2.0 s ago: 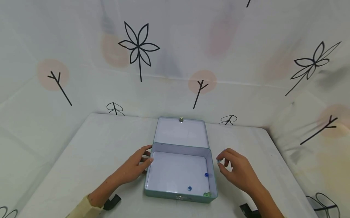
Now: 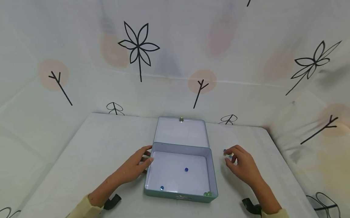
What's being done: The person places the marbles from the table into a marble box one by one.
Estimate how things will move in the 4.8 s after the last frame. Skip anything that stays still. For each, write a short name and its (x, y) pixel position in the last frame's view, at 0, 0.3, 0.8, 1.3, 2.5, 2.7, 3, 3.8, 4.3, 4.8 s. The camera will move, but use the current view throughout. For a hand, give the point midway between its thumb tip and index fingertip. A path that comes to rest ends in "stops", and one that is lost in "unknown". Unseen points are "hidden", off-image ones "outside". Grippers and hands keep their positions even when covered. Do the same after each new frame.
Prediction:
light blue glass marble: hidden (230, 156) (231, 156) (231, 158) (223, 159) (221, 162) (218, 164) (203, 184) hidden hidden
right hand: (231, 158) (234, 157) (236, 158) (236, 161) (228, 162) (225, 164) (222, 167) (216, 181) (222, 167) (232, 156)

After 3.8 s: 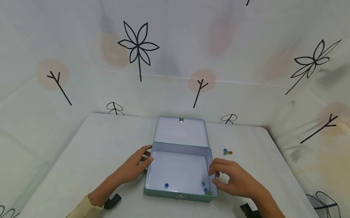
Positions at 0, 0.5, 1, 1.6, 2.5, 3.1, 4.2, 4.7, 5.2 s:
red glass marble: (231, 153) (231, 153) (231, 153) (230, 153) (229, 155) (229, 157) (219, 162) (216, 168) (214, 175)
right hand: (216, 180) (222, 166) (232, 155) (236, 156) (236, 160) (235, 159) (225, 165) (221, 170) (219, 178)

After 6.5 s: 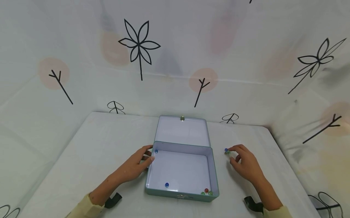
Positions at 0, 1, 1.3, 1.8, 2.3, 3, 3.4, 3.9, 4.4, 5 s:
green glass marble: (229, 152) (230, 154) (231, 157) (228, 156) (222, 162) (215, 171) (213, 176) (205, 188) stops
right hand: (235, 155) (236, 158) (237, 160) (233, 158) (227, 165) (220, 175) (218, 178) (225, 162) (231, 155) (232, 157)

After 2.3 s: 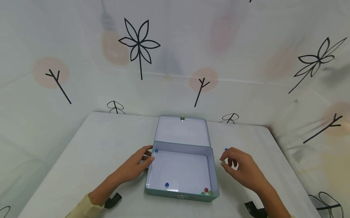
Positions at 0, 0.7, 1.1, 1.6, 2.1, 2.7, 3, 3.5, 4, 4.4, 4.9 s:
green glass marble: (223, 162) (216, 171) (214, 176) (207, 188) stops
clear amber-streaked marble: (226, 153) (226, 153) (226, 153) (226, 153) (226, 153) (226, 153) (227, 155) (227, 158) (226, 159) (222, 163) (216, 173)
right hand: (227, 165) (220, 175) (219, 178) (225, 162) (232, 155) (232, 157) (233, 159) (233, 161) (231, 162) (227, 168) (222, 177)

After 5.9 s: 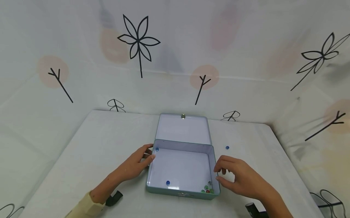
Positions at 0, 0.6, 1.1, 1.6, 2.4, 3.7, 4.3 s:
dark blue glass marble: (227, 147) (227, 147) (227, 147) (228, 150) (228, 156) (208, 173) (209, 185)
right hand: (222, 177) (232, 153) (234, 152) (233, 155) (233, 158) (213, 177) (212, 179)

